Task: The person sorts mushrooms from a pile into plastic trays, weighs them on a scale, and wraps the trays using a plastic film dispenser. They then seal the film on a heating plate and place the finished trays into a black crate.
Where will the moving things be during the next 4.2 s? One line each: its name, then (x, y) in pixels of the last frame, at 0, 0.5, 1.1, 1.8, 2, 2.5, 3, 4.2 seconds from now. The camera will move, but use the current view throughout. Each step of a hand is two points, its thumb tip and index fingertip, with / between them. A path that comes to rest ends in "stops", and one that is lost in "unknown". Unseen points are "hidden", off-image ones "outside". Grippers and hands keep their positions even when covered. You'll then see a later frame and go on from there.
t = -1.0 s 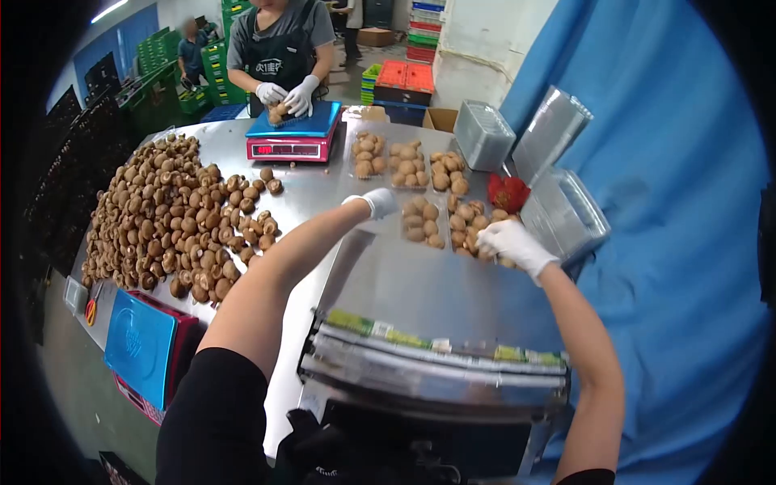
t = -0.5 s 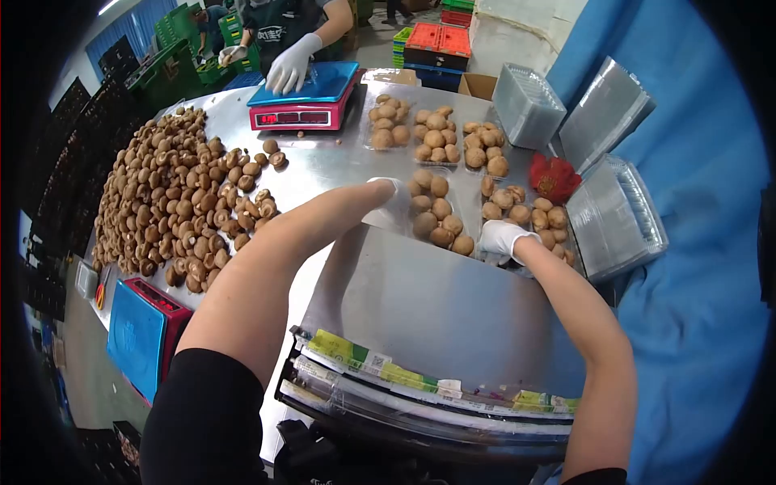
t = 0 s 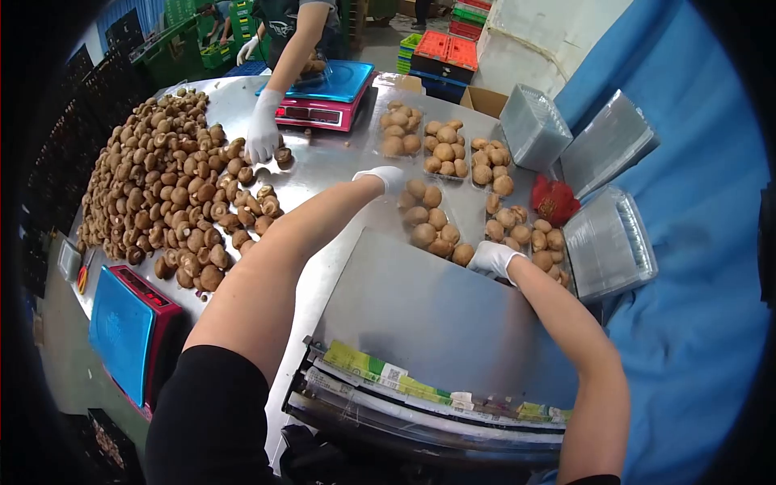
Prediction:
clear plastic tray of mushrooms: (430, 222) (440, 195) (498, 313) (501, 348) (504, 355) (505, 354) (496, 351) (496, 351)
left hand: (395, 186)/(393, 184) (382, 164)/(381, 164) (406, 310)/(393, 306) (488, 319)/(490, 297) (490, 339)/(492, 318) (475, 324)/(484, 309) (469, 313)/(459, 301) (364, 394)/(343, 397)
right hand: (464, 271)/(470, 274) (490, 216)/(489, 215) (574, 316)/(566, 309) (581, 354)/(587, 336) (578, 383)/(587, 366) (559, 384)/(569, 366) (564, 388)/(570, 373) (560, 432)/(556, 434)

